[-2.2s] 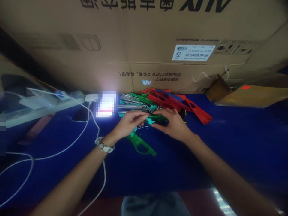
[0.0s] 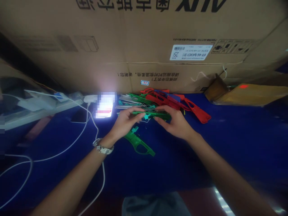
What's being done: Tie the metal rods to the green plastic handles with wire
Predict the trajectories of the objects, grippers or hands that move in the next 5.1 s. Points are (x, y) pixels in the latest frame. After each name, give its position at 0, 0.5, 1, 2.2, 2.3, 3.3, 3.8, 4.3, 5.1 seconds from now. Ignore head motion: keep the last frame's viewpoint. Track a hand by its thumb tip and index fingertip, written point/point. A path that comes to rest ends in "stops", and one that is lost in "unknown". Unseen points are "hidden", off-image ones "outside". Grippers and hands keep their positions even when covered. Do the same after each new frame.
green plastic handle with teal fitting: (152, 114) (151, 118) (151, 120) (149, 121) (149, 120) (147, 120) (148, 116) stops
left hand: (146, 115)/(145, 112) (146, 121)/(145, 110) (145, 123)/(145, 113) (145, 123)/(144, 115) (144, 121)/(143, 114) (144, 124)/(144, 115) (144, 119)/(141, 110) (144, 118)/(139, 111) (145, 120)/(144, 115)
right hand: (156, 119)/(154, 110) (154, 120)/(152, 120) (153, 122)/(152, 122) (151, 122)/(151, 123) (150, 125)/(150, 122) (149, 126)/(150, 124) (150, 122)/(151, 120) stops

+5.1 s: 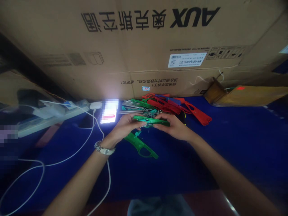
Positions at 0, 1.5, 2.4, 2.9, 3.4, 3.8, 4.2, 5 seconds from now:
right hand: (153, 126)/(154, 124) (152, 124)/(156, 127) (150, 128)/(157, 132) (151, 124)/(157, 128) (151, 123)/(158, 129) (150, 126)/(155, 130) (150, 123)/(158, 130) (152, 124)/(160, 130)

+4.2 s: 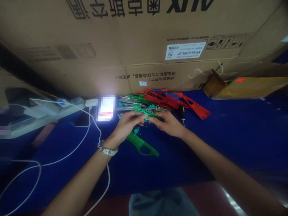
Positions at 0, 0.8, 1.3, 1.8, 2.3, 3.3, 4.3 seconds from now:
left hand: (149, 117)/(146, 117) (147, 115)/(146, 115) (150, 118)/(146, 118) (150, 118)/(145, 119) (150, 116)/(147, 117) (148, 112)/(146, 118) (143, 114)/(138, 107)

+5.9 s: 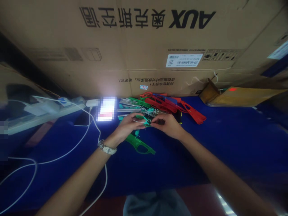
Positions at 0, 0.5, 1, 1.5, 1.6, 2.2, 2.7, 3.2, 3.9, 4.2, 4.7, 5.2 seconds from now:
green plastic handle with teal fitting: (148, 122) (148, 120) (149, 130) stops
metal rod with white wire: hidden hidden hidden hidden hidden hidden hidden hidden (138, 101) (133, 108) (131, 112) (140, 112)
left hand: (147, 122)/(145, 116) (140, 115)/(143, 110) (143, 104)/(144, 105) (129, 137)/(136, 131) (122, 144)/(132, 137) (126, 142)/(134, 140) (138, 109)/(141, 108) (135, 112)/(137, 110) (141, 104)/(144, 102) (132, 110)/(136, 107) (139, 118)/(143, 117) (133, 111)/(137, 109)
right hand: (150, 125)/(151, 124) (160, 127)/(156, 123) (165, 106)/(164, 102) (154, 127)/(154, 125) (153, 127)/(153, 126) (162, 115)/(166, 116) (173, 122)/(174, 110) (157, 114)/(156, 112) (153, 115)/(156, 114) (155, 120)/(157, 118) (161, 124)/(159, 121) (156, 115)/(156, 113)

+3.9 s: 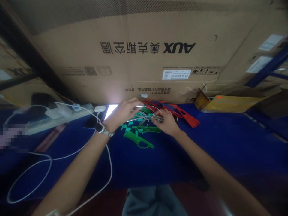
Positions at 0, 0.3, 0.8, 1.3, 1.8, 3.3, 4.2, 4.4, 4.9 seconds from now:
metal rod with white wire: (140, 107) (135, 113) (133, 116) (141, 117) (140, 110) (142, 108) (141, 121) (143, 120) (146, 117)
left hand: (142, 108)/(144, 107) (135, 114)/(137, 112) (140, 121)/(143, 121) (135, 116)/(138, 115) (136, 110)/(138, 110) (135, 109)/(137, 107) (139, 129)/(140, 127) (141, 130)/(141, 130) (144, 130)/(144, 130)
right hand: (152, 119)/(155, 118) (153, 123)/(155, 121) (159, 127)/(157, 124) (155, 120)/(155, 117) (157, 114)/(157, 112) (147, 114)/(153, 118) (143, 118)/(147, 121) (145, 122)/(146, 121) (147, 120)/(148, 119)

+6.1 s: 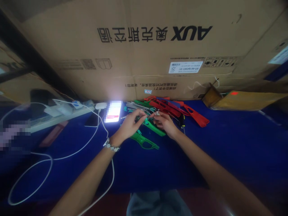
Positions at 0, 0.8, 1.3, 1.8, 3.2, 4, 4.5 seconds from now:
metal rod with white wire: (145, 116) (141, 118) (141, 117) (141, 117) (138, 114) (139, 117) (140, 116)
right hand: (153, 117)/(151, 117) (156, 116)/(153, 115) (154, 116)/(153, 114) (153, 116)/(152, 117) (146, 120)/(151, 118) (148, 120)/(153, 115) (151, 113)/(153, 114)

